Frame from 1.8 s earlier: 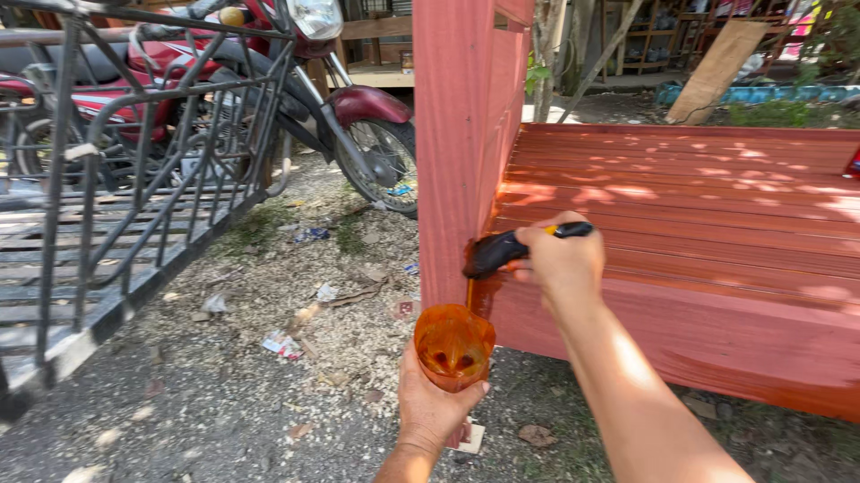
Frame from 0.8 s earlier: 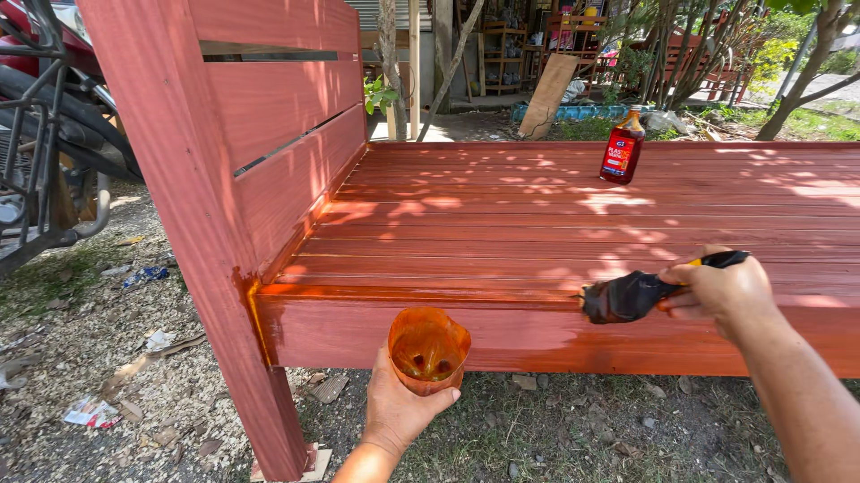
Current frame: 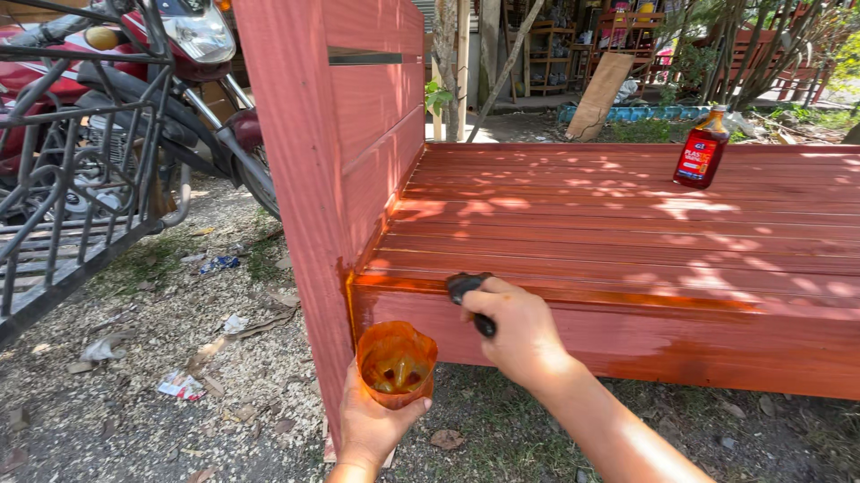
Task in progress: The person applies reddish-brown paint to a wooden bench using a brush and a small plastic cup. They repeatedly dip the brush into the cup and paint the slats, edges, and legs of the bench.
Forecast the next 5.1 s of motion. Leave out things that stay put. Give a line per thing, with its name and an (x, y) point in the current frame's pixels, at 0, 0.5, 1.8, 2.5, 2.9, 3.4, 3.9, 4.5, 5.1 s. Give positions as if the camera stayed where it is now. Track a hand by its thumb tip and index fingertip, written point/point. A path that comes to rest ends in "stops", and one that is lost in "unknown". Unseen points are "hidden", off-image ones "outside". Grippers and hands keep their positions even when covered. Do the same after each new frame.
black and yellow paintbrush: (472, 295) (421, 291) outside outside (714, 290) (430, 283) (397, 375) (586, 352) (371, 338)
orange-stained plastic cup: (396, 364) (394, 360) (813, 346) (737, 381) (544, 369) (350, 388) (317, 388) (383, 375) (335, 369)
left hand: (432, 398)/(380, 344) (426, 400)/(377, 337) (859, 409)/(771, 315) (772, 442)/(697, 340) (565, 420)/(516, 336) (371, 437)/(337, 365) (342, 429)/(307, 371) (402, 417)/(370, 352) (363, 406)/(328, 355)
right hand: (489, 332)/(472, 316) (441, 319)/(425, 304) outside outside (695, 292)/(715, 284) (418, 289)/(429, 283) (401, 385)/(408, 381) (598, 364)/(608, 372) (374, 365)/(377, 357)

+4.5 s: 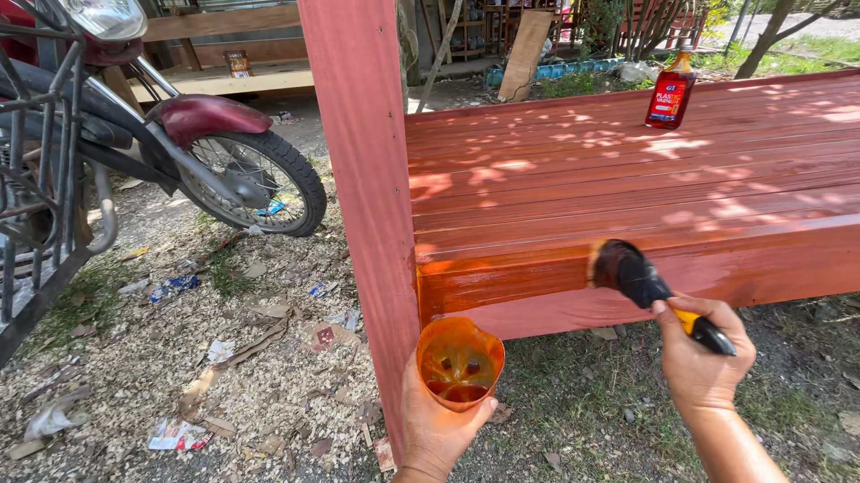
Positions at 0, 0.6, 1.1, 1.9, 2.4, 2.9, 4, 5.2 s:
black and yellow paintbrush: (654, 294) (458, 325) (670, 285) (708, 278) (486, 323) (555, 318) (638, 313) (461, 357)
orange-stained plastic cup: (460, 362) (401, 368) (508, 337) (507, 343) (367, 396) (434, 364) (476, 354) (391, 376)
left hand: (495, 400)/(435, 342) (443, 400)/(387, 355) (548, 369)/(481, 327) (551, 373)/(481, 334) (417, 418)/(345, 384) (480, 392)/(404, 357) (523, 379)/(447, 337) (440, 403)/(363, 373)
right hand: (669, 303)/(683, 308) (467, 353)/(472, 344) (686, 307)/(689, 297) (682, 301)/(699, 299) (475, 358)/(485, 348) (568, 342)/(573, 333) (617, 327)/(631, 323) (469, 376)/(474, 367)

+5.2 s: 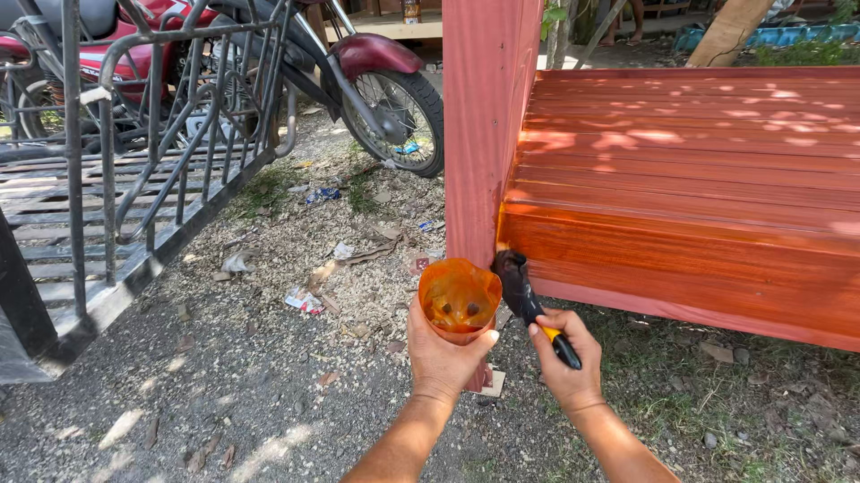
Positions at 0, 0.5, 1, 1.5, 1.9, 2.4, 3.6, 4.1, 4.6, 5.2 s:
black and yellow paintbrush: (529, 307) (538, 295) (771, 343) (755, 343) (514, 312) (528, 345) (519, 303) (733, 337) (534, 287) outside
orange-stained plastic cup: (458, 298) (475, 294) (517, 306) (482, 310) (431, 310) (434, 309) (448, 302) (491, 294) (444, 295) (516, 290)
left hand: (494, 334)/(436, 288) (511, 330)/(451, 280) (556, 344)/(488, 292) (520, 345)/(460, 294) (471, 341)/(408, 294) (469, 340)/(403, 296) (487, 335)/(422, 291) (534, 330)/(472, 281) (483, 329)/(423, 283) (558, 327)/(496, 273)
right hand: (532, 326)/(540, 320) (542, 314)/(550, 306) (781, 366)/(790, 357) (731, 341)/(746, 350) (518, 323)/(525, 319) (530, 360)/(536, 354) (519, 325)/(523, 318) (730, 368)/(729, 357) (533, 310)/(534, 303) outside

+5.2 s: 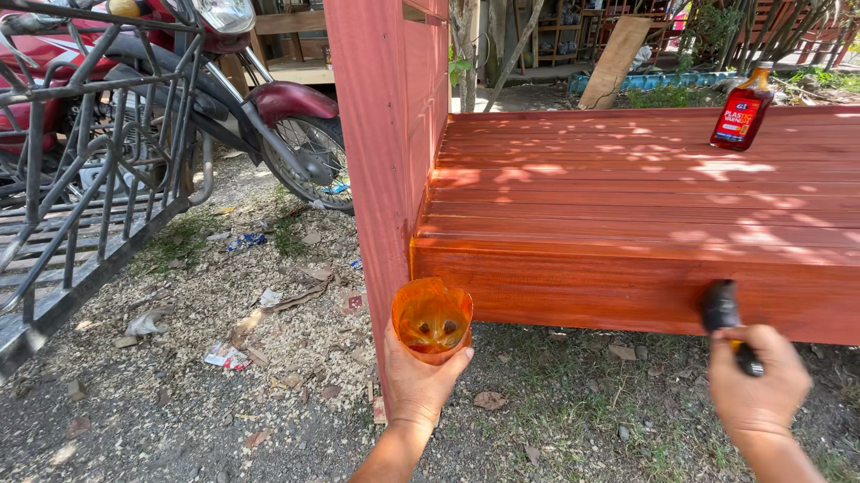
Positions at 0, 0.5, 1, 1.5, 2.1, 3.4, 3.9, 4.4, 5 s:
black and yellow paintbrush: (728, 326) (462, 331) (721, 356) (823, 355) (511, 341) (730, 298) (454, 301) (703, 324) outside
orange-stained plastic cup: (431, 319) (366, 331) (527, 313) (580, 312) (430, 308) (509, 298) (369, 317) (548, 297) (661, 307)
left hand: (471, 349)/(412, 305) (407, 359)/(351, 326) (566, 348)/(504, 295) (618, 352)/(552, 295) (471, 339)/(412, 299) (550, 332)/(486, 280) (414, 349)/(352, 310) (582, 334)/(514, 280) (701, 351)/(625, 287)
right hand: (717, 334)/(723, 342) (466, 354)/(468, 348) (726, 373)/(734, 364) (806, 354)/(822, 357) (506, 353)/(516, 349) (709, 304)/(722, 305) (455, 321)/(463, 314) (707, 340)/(715, 335) outside

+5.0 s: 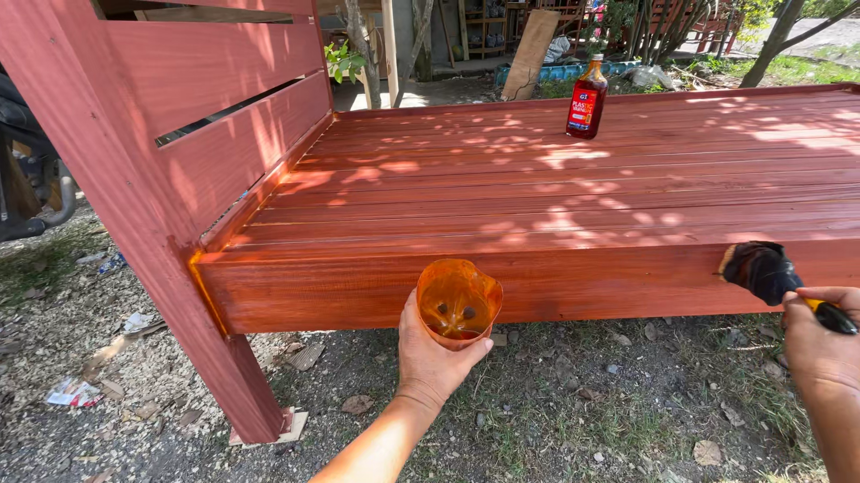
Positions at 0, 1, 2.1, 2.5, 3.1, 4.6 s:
black and yellow paintbrush: (786, 287) (671, 343) (205, 398) (177, 433) (272, 353) (311, 367)
orange-stained plastic cup: (457, 302) (424, 323) (234, 399) (221, 411) (227, 393) (185, 414)
left hand: (490, 342)/(426, 285) (460, 359)/(405, 305) (265, 426)/(186, 373) (249, 448)/(186, 379) (241, 431)/(219, 374) (227, 429)/(170, 404)
right hand: (785, 288)/(797, 295) (672, 345)/(684, 348) (226, 406)/(216, 392) (192, 455)/(176, 435) (286, 357)/(283, 346) (323, 365)/(329, 363)

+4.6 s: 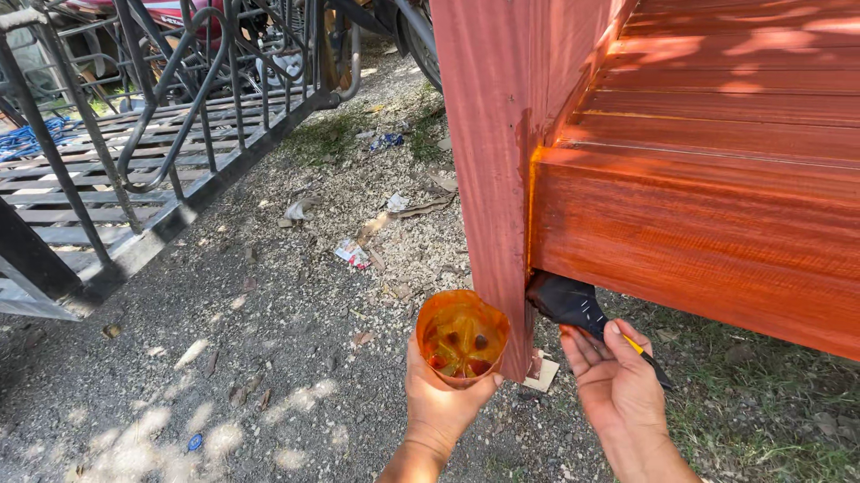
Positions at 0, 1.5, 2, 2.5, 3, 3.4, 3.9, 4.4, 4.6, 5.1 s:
black and yellow paintbrush: (593, 323) (561, 370) (559, 383) (564, 377) (578, 380) (574, 394) (593, 330) (552, 340) (529, 329) (493, 357)
orange-stained plastic cup: (461, 337) (492, 333) (486, 337) (489, 337) (473, 326) (457, 330) (465, 319) (433, 314) (428, 312) (409, 321)
left hand: (502, 375)/(447, 318) (530, 374)/(458, 318) (523, 377)/(457, 322) (523, 375)/(454, 321) (510, 363)/(447, 312) (493, 367)/(429, 318) (504, 355)/(436, 302) (475, 347)/(402, 302) (469, 344)/(394, 301) (448, 353)/(377, 311)
right hand: (612, 329)/(618, 327) (558, 363)/(569, 358) (552, 378)/(559, 375) (564, 372)/(575, 369) (589, 382)/(598, 377) (573, 385)/(586, 383) (613, 334)/(617, 334) (571, 364)/(572, 354) (541, 359)/(536, 350) (498, 377)/(494, 369)

